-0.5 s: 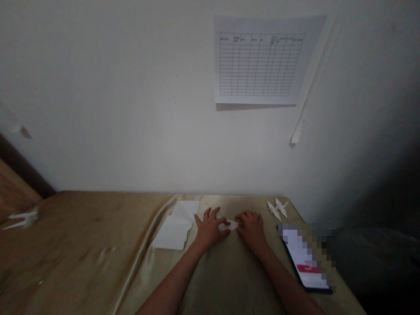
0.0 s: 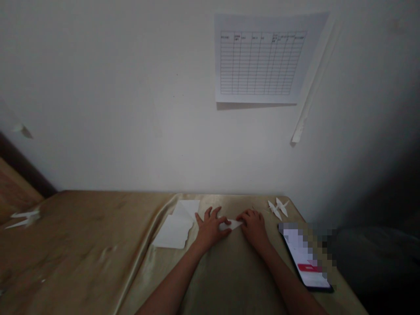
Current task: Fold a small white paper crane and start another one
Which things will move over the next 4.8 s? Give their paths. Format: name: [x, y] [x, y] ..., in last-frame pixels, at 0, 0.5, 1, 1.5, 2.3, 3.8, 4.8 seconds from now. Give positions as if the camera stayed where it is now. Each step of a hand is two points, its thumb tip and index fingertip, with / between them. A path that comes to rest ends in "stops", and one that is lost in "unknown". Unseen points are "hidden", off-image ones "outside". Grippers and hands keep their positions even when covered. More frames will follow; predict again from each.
right hand: [245, 224]/[237, 220] [243, 220]/[239, 219] [239, 224]/[239, 219] [234, 230]/[236, 218] [236, 227]/[237, 219] [236, 227]/[236, 218] [239, 224]/[239, 219]

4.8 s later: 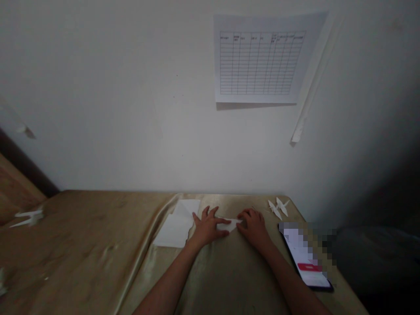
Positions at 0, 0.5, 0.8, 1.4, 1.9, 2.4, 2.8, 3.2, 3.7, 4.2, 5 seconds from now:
left hand: [228, 235]/[229, 222] [228, 237]/[229, 221] [228, 236]/[228, 220] [223, 216]/[222, 218] [222, 223]/[219, 224] [224, 236]/[227, 219] [225, 240]/[227, 224] [231, 241]/[230, 220] [221, 230]/[226, 225] [228, 236]/[230, 225] [228, 236]/[227, 226]
right hand: [239, 224]/[239, 218] [245, 220]/[240, 217] [246, 222]/[239, 216] [240, 217]/[237, 216] [236, 227]/[234, 219] [234, 232]/[232, 218] [234, 234]/[231, 216] [234, 234]/[230, 224] [235, 224]/[232, 224] [237, 221]/[235, 222] [237, 221]/[234, 223]

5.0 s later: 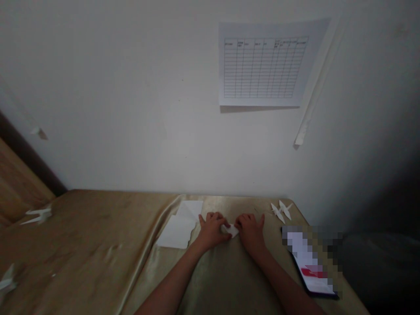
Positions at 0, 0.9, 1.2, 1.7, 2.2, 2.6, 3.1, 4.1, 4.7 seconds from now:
right hand: [239, 223]/[236, 225] [238, 224]/[236, 225] [238, 224]/[236, 225] [238, 225]/[238, 223] [242, 229]/[240, 224] [242, 229]/[239, 224] [250, 225]/[242, 224] [243, 228]/[239, 221] [236, 239]/[237, 221]

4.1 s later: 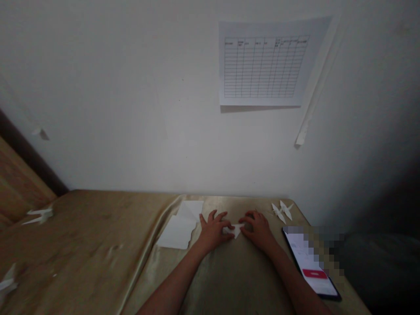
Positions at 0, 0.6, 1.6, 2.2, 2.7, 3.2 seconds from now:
left hand: [233, 239]/[233, 229] [231, 233]/[232, 230] [231, 236]/[233, 229] [227, 228]/[228, 221] [222, 223]/[224, 218] [223, 223]/[225, 224]
right hand: [243, 228]/[240, 221] [237, 239]/[238, 222] [246, 223]/[241, 221] [242, 227]/[238, 220] [242, 225]/[241, 220] [246, 222]/[245, 224]

